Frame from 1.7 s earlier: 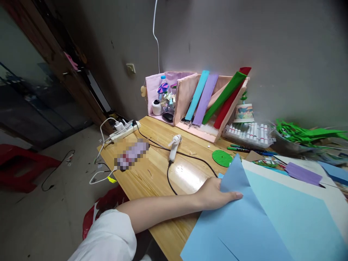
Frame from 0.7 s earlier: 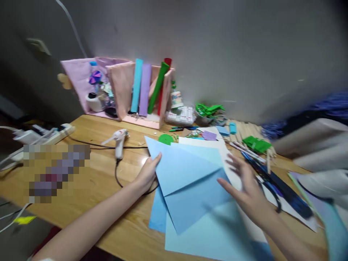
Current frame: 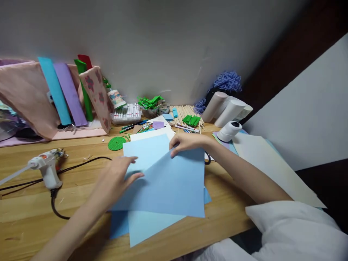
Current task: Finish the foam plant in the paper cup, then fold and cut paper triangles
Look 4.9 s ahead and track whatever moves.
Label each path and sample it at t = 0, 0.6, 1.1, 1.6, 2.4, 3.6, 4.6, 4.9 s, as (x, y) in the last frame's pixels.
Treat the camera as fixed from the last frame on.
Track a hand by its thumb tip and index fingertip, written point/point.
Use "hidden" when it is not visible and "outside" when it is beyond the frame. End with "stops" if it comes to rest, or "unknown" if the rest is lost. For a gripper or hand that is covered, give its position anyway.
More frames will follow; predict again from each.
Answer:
blue paper folded into a triangle: (160, 181) (146, 158) (141, 156) (150, 149) (118, 153) (123, 155) stops
black scissors: (207, 157) (196, 151) (180, 153) (183, 162) (166, 177) (162, 184) stops
left hand: (140, 172)/(135, 160) (134, 162)/(132, 165) (129, 162)/(131, 158) (147, 184)/(149, 168) (128, 164)/(138, 171) (132, 166)/(139, 184) stops
right hand: (172, 156)/(173, 155) (197, 155)/(201, 154) (173, 153)/(175, 155) (173, 155)/(179, 153) (179, 168)/(159, 178) (168, 176)/(154, 191) (162, 179)/(156, 190) (159, 181)/(158, 190)

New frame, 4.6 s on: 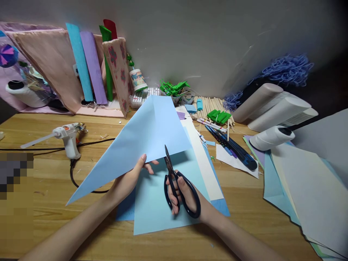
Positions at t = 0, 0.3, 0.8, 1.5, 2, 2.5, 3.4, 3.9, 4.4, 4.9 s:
blue paper folded into a triangle: (137, 141) (137, 141) (141, 144) (145, 145) (146, 147) (148, 147) stops
left hand: (146, 155)/(150, 175) (145, 155)/(150, 174) (148, 157)/(152, 177) (151, 160)/(153, 181) (154, 160)/(156, 180) (152, 163)/(155, 184) (153, 164)/(155, 185) (154, 164)/(157, 186) stops
right hand: (177, 176)/(167, 186) (173, 178)/(169, 185) (178, 172)/(166, 183) (182, 170)/(166, 181) (178, 170)/(167, 179) (184, 167)/(166, 179) (185, 166)/(165, 183) (186, 169)/(169, 185) (184, 173)/(169, 186) (187, 171)/(165, 183)

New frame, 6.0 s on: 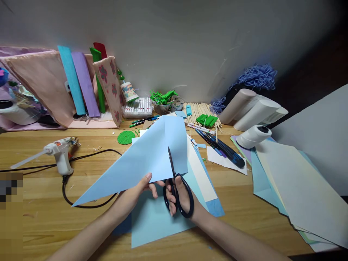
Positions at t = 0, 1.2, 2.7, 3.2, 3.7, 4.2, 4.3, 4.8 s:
blue paper folded into a triangle: (143, 160) (145, 162) (149, 165) (150, 167) (152, 168) (153, 168) (154, 169) (156, 169)
blue rectangular paper strip: hidden (181, 145) (187, 145) (188, 146) (190, 146) (192, 147) (194, 147) (190, 147)
black scissors: (175, 181) (177, 178) (180, 175) (181, 172) (183, 170) (184, 168) stops
left hand: (152, 173)/(155, 195) (154, 174)/(157, 197) (157, 179)/(157, 206) (158, 181)/(158, 208) (158, 182)/(160, 207) (160, 183)/(163, 206) (160, 183)/(164, 208) (166, 196)/(174, 236)
right hand: (177, 174)/(167, 190) (178, 172)/(167, 188) (182, 166)/(173, 186) (181, 163)/(176, 187) (183, 162)/(177, 186) (185, 160)/(179, 182) (187, 159)/(180, 180) (183, 156)/(179, 177)

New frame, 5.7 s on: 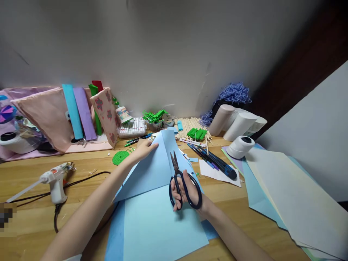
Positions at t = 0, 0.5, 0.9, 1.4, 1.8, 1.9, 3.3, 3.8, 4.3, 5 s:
blue paper folded into a triangle: (150, 170) (149, 189) (149, 206) (157, 205) (153, 201) (156, 204) (158, 216) (159, 222) (158, 223) (198, 190)
blue rectangular paper strip: (179, 159) (186, 167) (186, 172) (187, 171) (187, 172) (186, 171) (190, 174) (191, 176) (192, 180) (184, 166)
black scissors: (180, 180) (181, 184) (183, 184) (186, 185) (184, 186) (183, 186) hidden hidden hidden (231, 163)
left hand: (160, 144)/(154, 150) (163, 157)/(161, 164) (164, 158)/(159, 166) (165, 160)/(157, 168) (165, 160)/(155, 168) (165, 159)/(160, 168) (169, 163)/(164, 174) (173, 166)/(168, 176) (174, 169)/(170, 179) (187, 181)/(178, 186)
right hand: (185, 167)/(172, 188) (187, 174)/(171, 195) (191, 175)/(176, 200) (190, 179)/(181, 202) unknown

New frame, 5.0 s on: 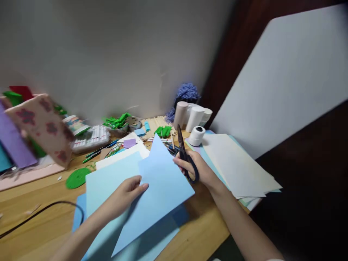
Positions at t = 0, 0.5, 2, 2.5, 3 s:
blue paper folded into a triangle: (155, 190) (235, 162) (212, 168) stops
blue rectangular paper strip: (181, 215) (181, 215) (181, 215) (181, 215) (155, 166)
black scissors: (184, 154) (305, 161) (142, 188) (156, 167) (166, 163)
pale aqua paper sheet: (114, 185) (114, 185) (133, 201) (101, 205) (101, 205)
left hand: (151, 182)/(143, 190) (227, 160)/(223, 165) (102, 200)/(90, 187) unknown
right hand: (174, 159)/(178, 161) (261, 163)/(263, 170) (163, 183)/(164, 181) (168, 169)/(173, 162) (172, 163)/(178, 159)

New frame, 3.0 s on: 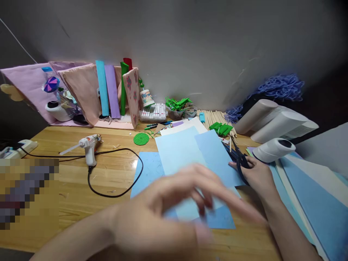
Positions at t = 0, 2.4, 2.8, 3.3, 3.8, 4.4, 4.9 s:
blue rectangular paper strip: (219, 156) (199, 155) stops
black scissors: (238, 159) (218, 163) stops
pale aqua paper sheet: (185, 159) (152, 183) (161, 183) (152, 188) (144, 191) (140, 192) (131, 187)
right hand: (228, 162)/(234, 162) (194, 165)/(197, 158) (195, 161)/(191, 155) (182, 187)/(164, 181) (172, 206)/(154, 200) (171, 216)/(153, 211) (171, 200)/(159, 193)

